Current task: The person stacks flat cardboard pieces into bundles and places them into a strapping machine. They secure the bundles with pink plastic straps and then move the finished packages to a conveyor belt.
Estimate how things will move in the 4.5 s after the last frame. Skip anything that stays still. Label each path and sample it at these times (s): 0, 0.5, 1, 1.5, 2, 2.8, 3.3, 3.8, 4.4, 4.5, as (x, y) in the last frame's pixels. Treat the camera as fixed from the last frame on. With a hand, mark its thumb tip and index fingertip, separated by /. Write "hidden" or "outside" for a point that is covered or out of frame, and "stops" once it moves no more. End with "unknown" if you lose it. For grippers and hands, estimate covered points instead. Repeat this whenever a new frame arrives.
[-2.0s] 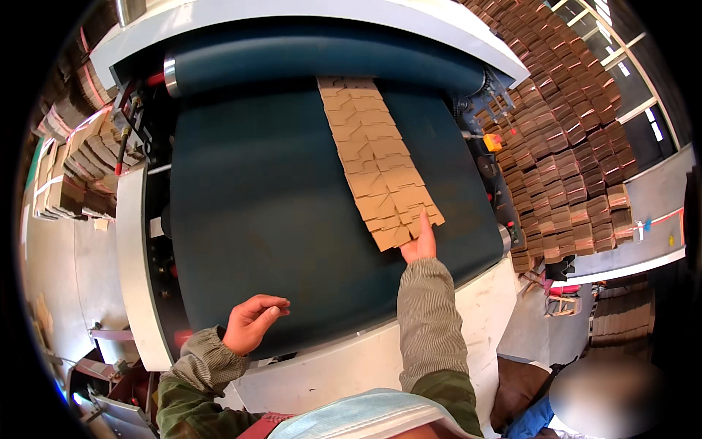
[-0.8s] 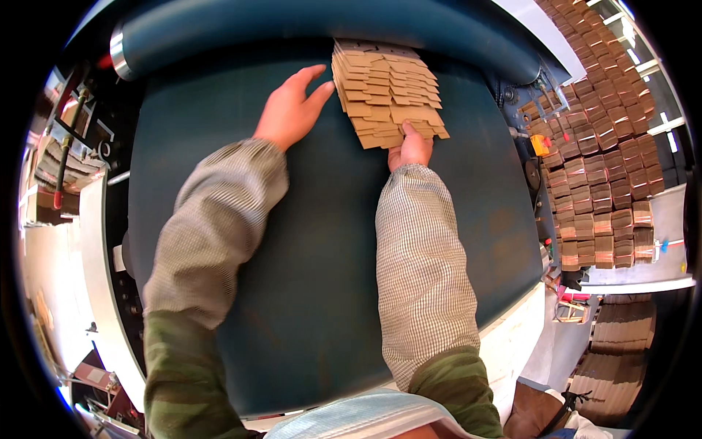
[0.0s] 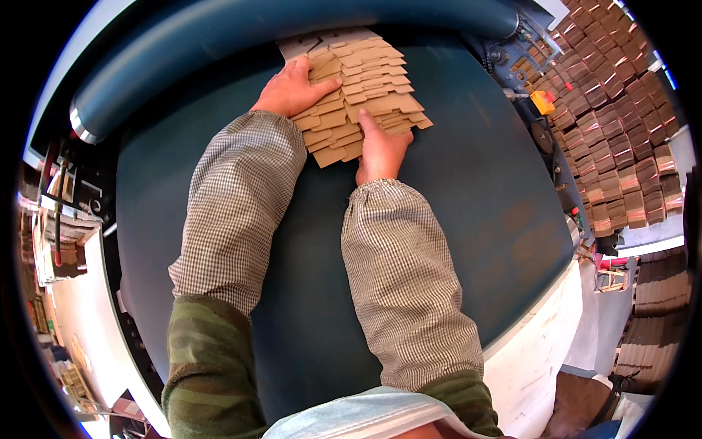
small batch of flat cardboard pieces: (349, 97) (405, 246) (428, 428) outside outside outside stops
left hand: (336, 85)/(308, 68) (386, 323)/(363, 261) (397, 411)/(403, 383) outside/(439, 423) (492, 430)/(482, 407) outside outside outside outside outside
right hand: (364, 116)/(394, 119) (422, 334)/(452, 314) outside outside/(494, 435) outside/(516, 435) outside outside outside outside outside

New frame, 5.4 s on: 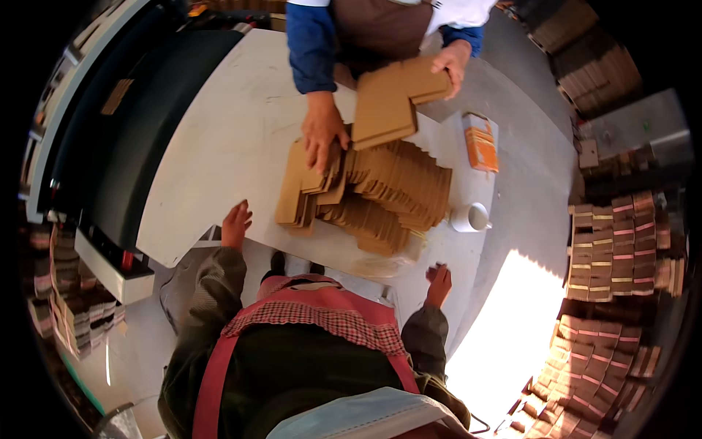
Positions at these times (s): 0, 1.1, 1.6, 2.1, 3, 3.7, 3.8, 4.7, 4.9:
large stack of flat cardboard pieces: (375, 195) (319, 156) (158, 325) (199, 431) (206, 428) outside outside outside outside
left hand: (242, 202)/(245, 198) (273, 171)/(273, 155) (151, 353)/(146, 329) outside/(220, 437) outside/(234, 432) outside (239, 433)/outside outside outside
right hand: (444, 262)/(435, 260) (386, 167)/(382, 163) (163, 128)/(167, 134) (148, 390)/(162, 387) (181, 410)/(183, 400) (184, 415)/(179, 425) (189, 407)/(188, 413) (240, 401)/(245, 399) (208, 407)/(209, 402)

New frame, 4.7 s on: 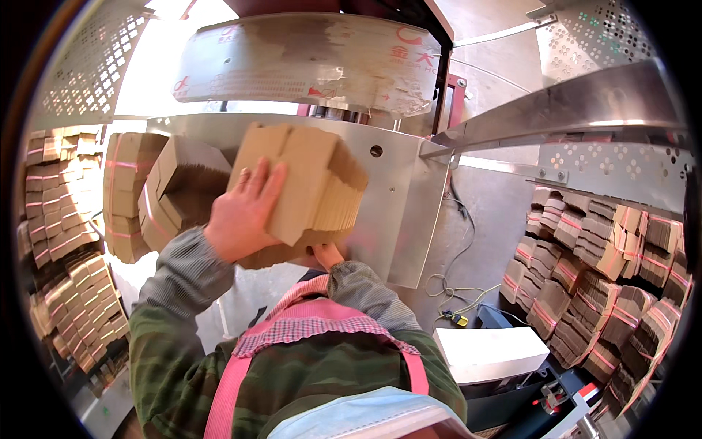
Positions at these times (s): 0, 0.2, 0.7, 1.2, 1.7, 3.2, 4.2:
large stack of flat cardboard pieces: (298, 192) (294, 199) (289, 207) (282, 169) (303, 186) (294, 187) (310, 198)
left hand: (278, 233)/(277, 159) (294, 240)/(292, 173) (281, 245)/(284, 195) (455, 159)/(436, 154) (458, 185)/(443, 176) (429, 144)/(424, 139) (256, 188)/(265, 179)
right hand: (309, 237)/(307, 232) (343, 245)/(350, 235) (310, 201)/(370, 160) (326, 204)/(364, 168) (366, 249)/(367, 224) (349, 221)/(364, 186) (364, 206)/(378, 181)

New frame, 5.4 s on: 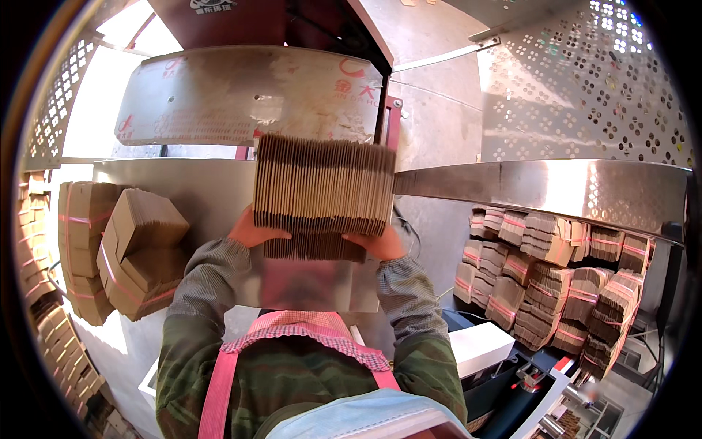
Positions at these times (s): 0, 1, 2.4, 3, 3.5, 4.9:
large stack of flat cardboard pieces: (322, 195) (331, 153) (334, 156) (335, 157) (339, 155) (298, 255)
left hand: (286, 236)/(279, 204) (305, 187)/(295, 172) (305, 191)/(291, 165) (305, 192)/(294, 167) (310, 191)/(298, 160) (240, 276)/(239, 230)
right hand: (346, 239)/(350, 221) (349, 195)/(364, 196) (352, 199)/(363, 199) (353, 199)/(365, 196) (356, 201)/(366, 197) (366, 264)/(376, 236)

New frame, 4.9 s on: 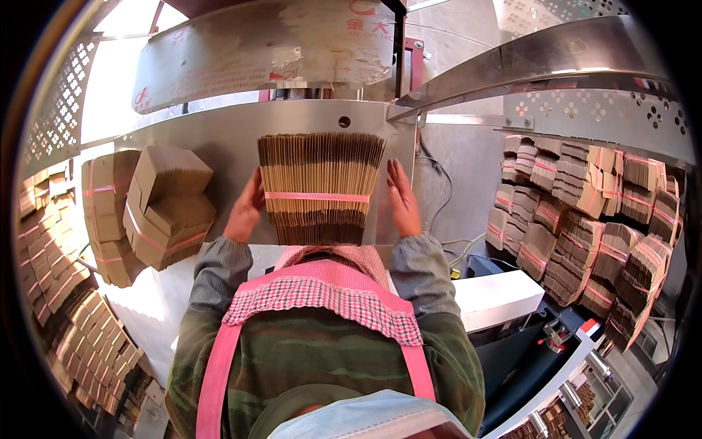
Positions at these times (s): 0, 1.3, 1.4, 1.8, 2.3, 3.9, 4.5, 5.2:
large stack of flat cardboard pieces: (319, 187) (323, 228) (323, 228) (320, 229) (323, 233) (345, 204) (306, 190) (309, 167)
left hand: (261, 210)/(260, 168) (271, 192)/(279, 186) (273, 189)/(281, 184) (273, 189)/(280, 183) (279, 190)/(282, 186) (260, 196)/(269, 169) (245, 199)/(264, 178) (138, 255)/(138, 252)
right hand: (389, 192)/(399, 164) (372, 182)/(369, 185) (372, 181)/(371, 186) (369, 181)/(366, 184) (372, 186)/(371, 189) (394, 193)/(384, 188) (362, 152)/(358, 138) (351, 173)/(355, 159)

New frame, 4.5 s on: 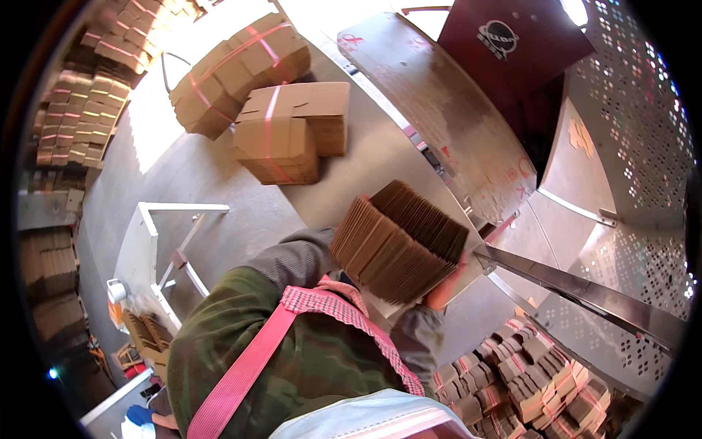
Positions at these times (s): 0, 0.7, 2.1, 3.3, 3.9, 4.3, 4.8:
large stack of flat cardboard pieces: (399, 241) (410, 229) (447, 190) (489, 215) (498, 207) (496, 213) (494, 215)
cardboard bundle with pink strap: (291, 130) (291, 130) (385, 123) (438, 140) (451, 136) (455, 135) (459, 140)
left hand: (353, 198)/(373, 199) (237, 122)/(232, 118) (349, 106)/(354, 110) (425, 127)/(425, 124) (442, 127)/(440, 120) (442, 122)/(431, 120) (443, 128)/(433, 125)
right hand: (462, 260)/(462, 248) (436, 263)/(441, 256) (462, 224)/(472, 233) (477, 142)/(493, 142) (471, 175)/(497, 155) (454, 199)/(487, 182) (478, 217)/(496, 209)

